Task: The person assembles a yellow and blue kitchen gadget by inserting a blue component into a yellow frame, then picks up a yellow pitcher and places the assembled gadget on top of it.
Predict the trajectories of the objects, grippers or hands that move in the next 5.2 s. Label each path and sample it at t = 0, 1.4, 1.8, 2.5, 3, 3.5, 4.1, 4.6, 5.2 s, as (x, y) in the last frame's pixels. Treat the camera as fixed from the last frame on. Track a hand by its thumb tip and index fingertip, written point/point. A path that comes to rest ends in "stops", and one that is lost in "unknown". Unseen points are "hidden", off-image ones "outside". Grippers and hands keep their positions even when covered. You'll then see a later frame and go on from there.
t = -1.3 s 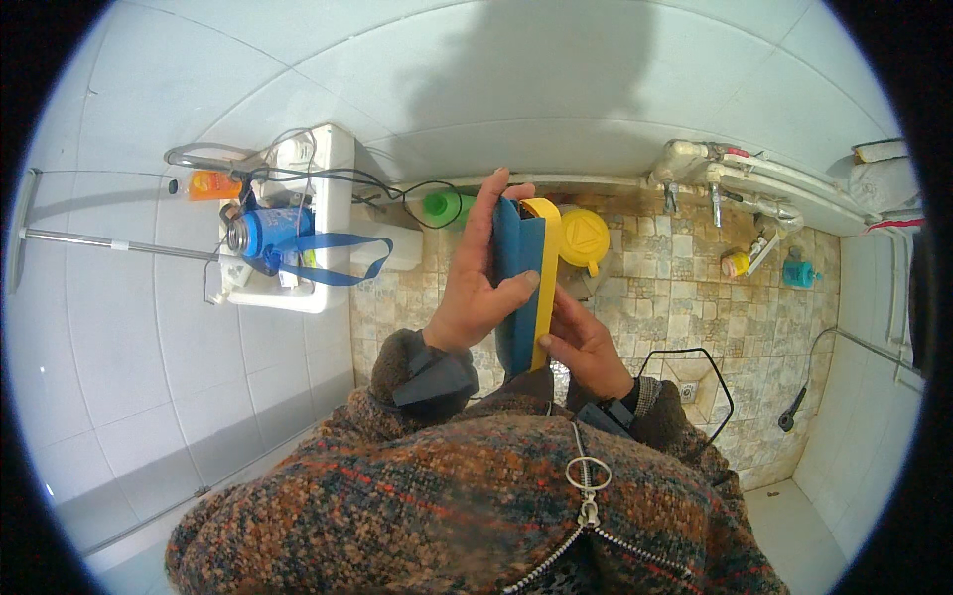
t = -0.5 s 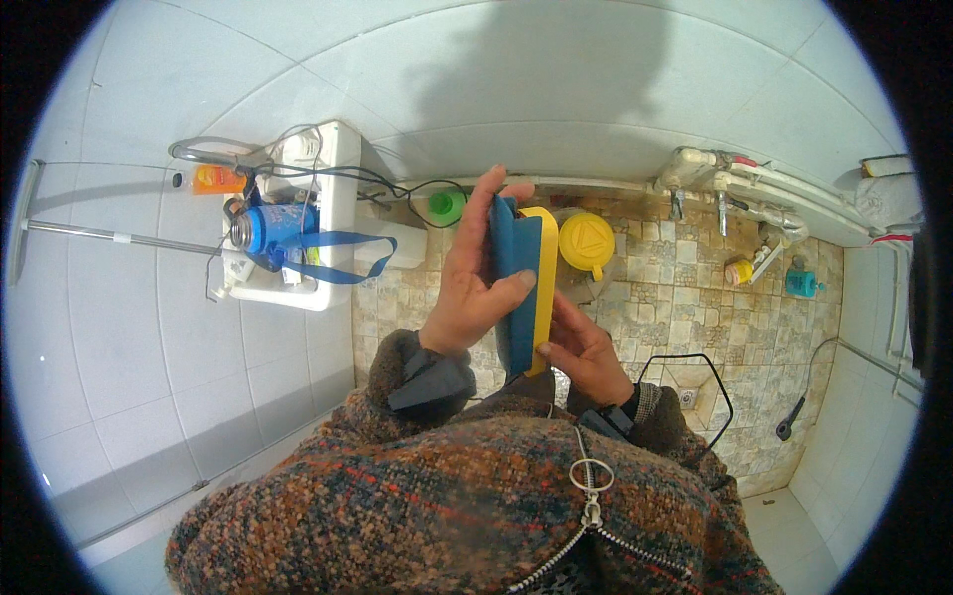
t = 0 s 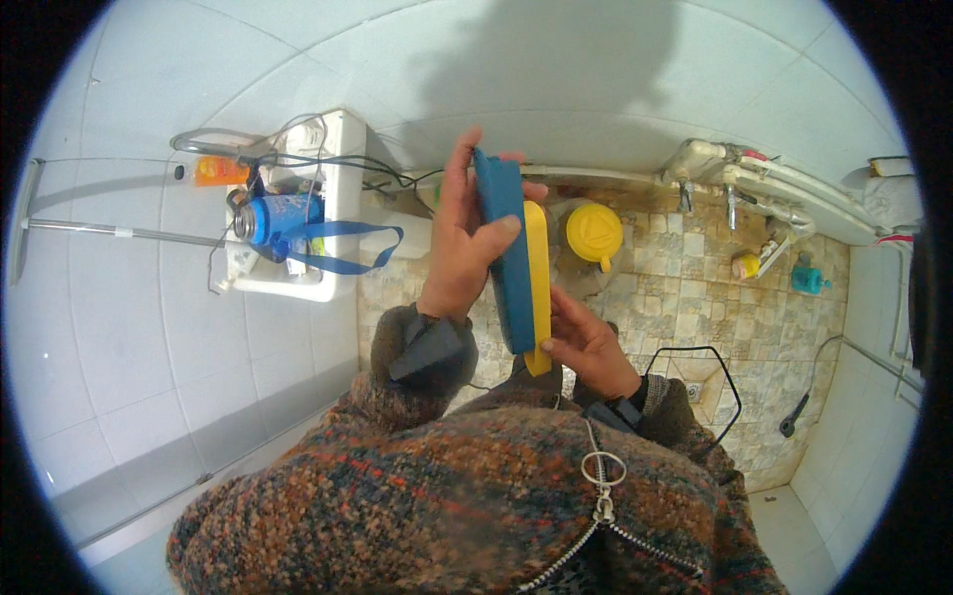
blue cutlery case sleeve: (509, 253) (481, 225) (519, 248) (559, 277) (576, 272) (589, 317) (581, 326) (589, 308) (597, 305)
yellow cutlery tray with utensils: (539, 286) (526, 306) (552, 284) (655, 237) (670, 249) (714, 226) (703, 227) (701, 245) (656, 280)
left hand: (518, 222)/(475, 132) (479, 176)/(446, 115) (530, 209)/(499, 133) (589, 270)/(587, 175) (575, 293)/(606, 232) (589, 348)/(620, 262) (593, 350)/(610, 260) (600, 337)/(611, 255) (608, 336)/(616, 256)
right hand: (545, 347)/(544, 284) (543, 355)/(535, 296) (561, 336)/(555, 276) (674, 283)/(651, 227) (701, 292)/(663, 237) (722, 269)/(707, 204) (672, 286)/(671, 222) (678, 293)/(668, 220) (710, 248)/(678, 208)

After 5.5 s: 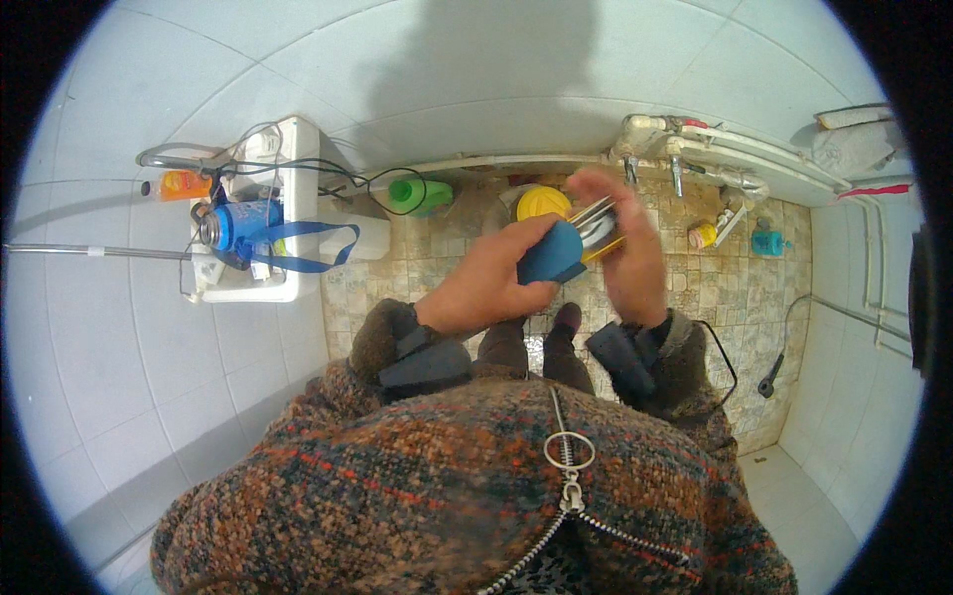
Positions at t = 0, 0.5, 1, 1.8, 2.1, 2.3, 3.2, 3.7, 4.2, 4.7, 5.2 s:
blue cutlery case sleeve: (542, 263) (525, 282) (518, 304) (514, 295) (513, 293) (508, 294) stops
yellow cutlery tray with utensils: (590, 238) hidden hidden (539, 261) (533, 260) (531, 262) (522, 262) stops
left hand: (551, 290)/(554, 220) (544, 281)/(551, 223) (520, 293)/(525, 268) (511, 295)/(510, 284) (508, 294)/(507, 285) (503, 296)/(502, 285) stops
right hand: (630, 200)/(590, 173) (561, 251)/(557, 213) (557, 265)/(548, 244) (564, 259)/(572, 249) (551, 255)/(558, 246) (549, 254)/(556, 248) (556, 211)/(566, 201) (558, 217)/(563, 203) (557, 220)/(564, 203) (556, 214)/(563, 204) (559, 235)/(568, 223)

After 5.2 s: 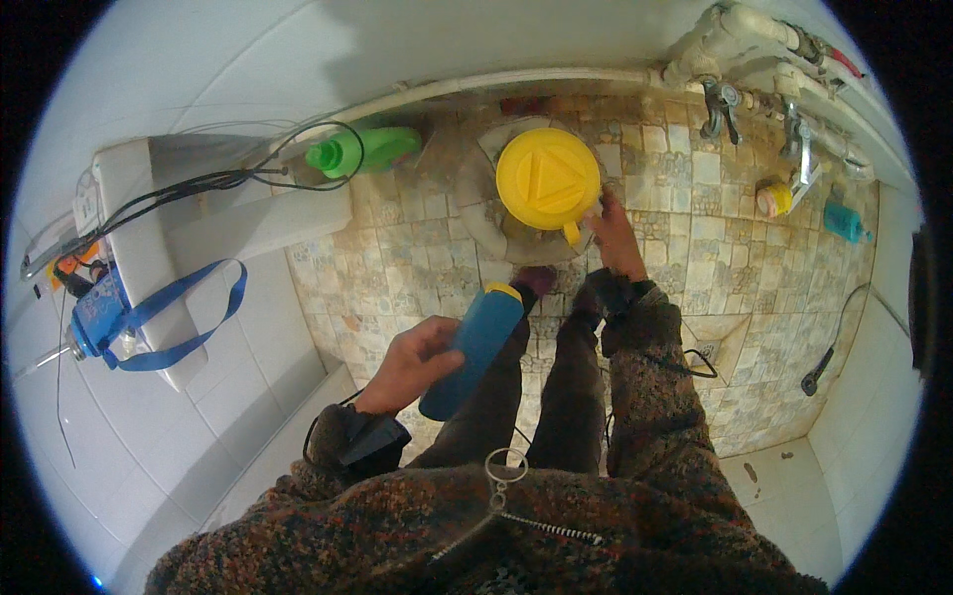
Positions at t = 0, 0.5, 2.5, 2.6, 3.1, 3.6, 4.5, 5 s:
blue cutlery case sleeve: (474, 351) (485, 351) (578, 522) (606, 561) outside (282, 203) hidden outside
yellow cutlery tray with utensils: (505, 290) (515, 291) (649, 482) (680, 520) (816, 562) hidden hidden outside
blue mug-style bowl with yellow lid: (548, 178) (546, 179) (593, 331) (618, 353) (771, 479) outside outside outside
left hand: (459, 359)/(463, 331) (471, 360)/(475, 332) (537, 554)/(578, 482) (566, 592)/(615, 523) outside (263, 188)/(269, 166) unknown
right hand: (579, 212)/(594, 185) (552, 237)/(561, 221) (631, 438)/(640, 411) (645, 462)/(654, 436) (717, 553)/(730, 524) outside outside outside

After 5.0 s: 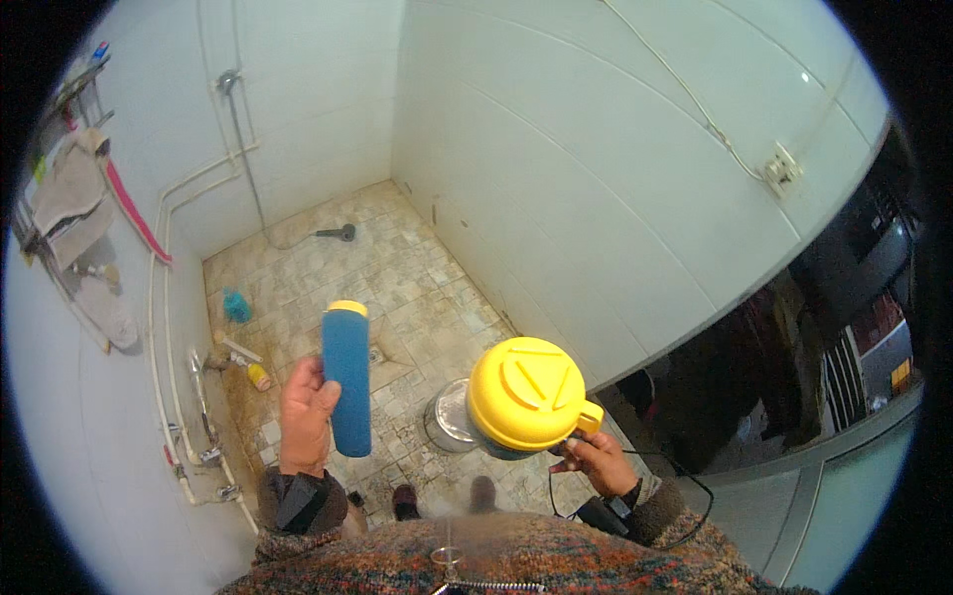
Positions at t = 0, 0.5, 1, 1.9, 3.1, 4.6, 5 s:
blue cutlery case sleeve: (348, 379) (512, 401) (501, 394) (533, 390) (484, 322) (513, 309) (498, 292)
yellow cutlery tray with utensils: (347, 308) (546, 336) (542, 332) (577, 328) (510, 256) hidden hidden
blue mug-style bowl with yellow lid: (526, 396) (585, 374) (592, 388) (627, 373) (614, 381) (553, 444) (560, 440)
left hand: (332, 381)/(331, 357) (499, 399)/(500, 373) (496, 388)/(503, 370) (525, 386)/(533, 366) (480, 316)/(484, 300) (507, 299)/(513, 294) (474, 279)/(486, 273)
right hand: (572, 443)/(561, 427) (610, 433)/(604, 418) (617, 445)/(605, 444) (649, 434)/(635, 430) (657, 449)/(632, 432) (616, 478)/(591, 461) (617, 481)/(594, 458)

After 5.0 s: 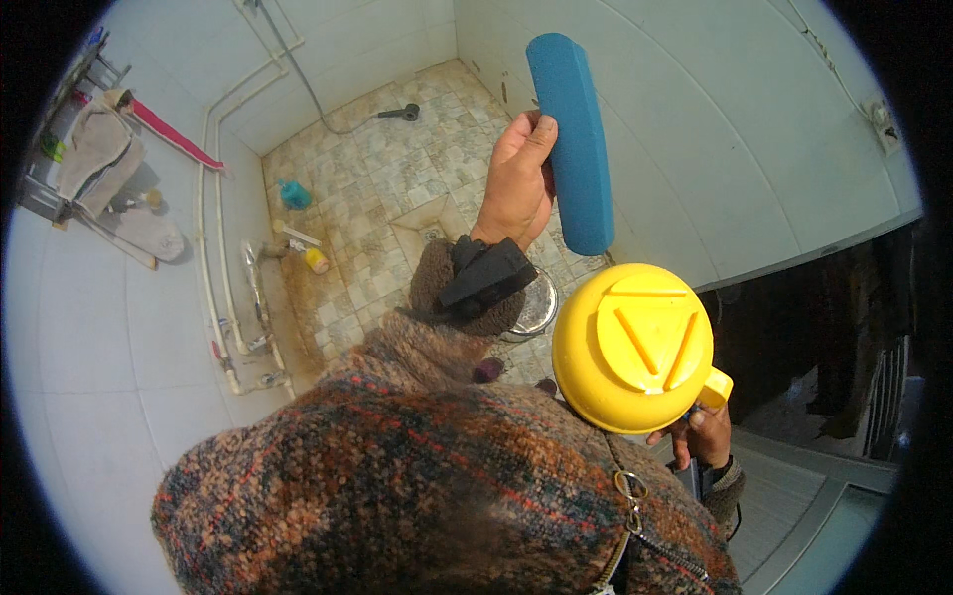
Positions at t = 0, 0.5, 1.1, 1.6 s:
blue cutlery case sleeve: (576, 141) (546, 98) (556, 90) (611, 118)
blue mug-style bowl with yellow lid: (633, 348) (636, 342) (638, 335) (662, 328)
left hand: (544, 120)/(560, 117) (496, 78)/(527, 73) (495, 63)/(541, 57) (563, 83)/(596, 78)
right hand: (690, 417)/(668, 380) (698, 412)/(673, 376) (698, 406)/(673, 369) (710, 400)/(684, 371)

